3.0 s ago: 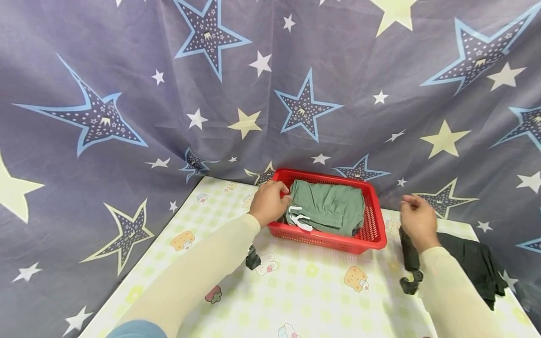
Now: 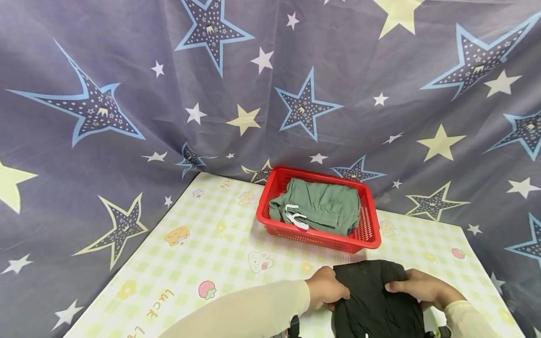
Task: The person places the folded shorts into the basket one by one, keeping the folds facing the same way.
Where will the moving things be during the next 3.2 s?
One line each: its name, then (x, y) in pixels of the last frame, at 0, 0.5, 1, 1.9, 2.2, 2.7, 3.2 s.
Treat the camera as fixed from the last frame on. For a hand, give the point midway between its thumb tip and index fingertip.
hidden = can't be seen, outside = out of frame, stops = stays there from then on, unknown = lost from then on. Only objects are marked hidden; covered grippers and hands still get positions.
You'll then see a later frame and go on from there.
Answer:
folded black shorts with white drawstring: (375, 302) (344, 295) (325, 295) (326, 273) (326, 240) (326, 215) (325, 204)
left hand: (336, 287) (309, 269) (290, 274) (284, 250) (281, 217) (283, 196) (287, 188)
right hand: (381, 281) (365, 286) (346, 293) (349, 263) (348, 238) (348, 214) (349, 201)

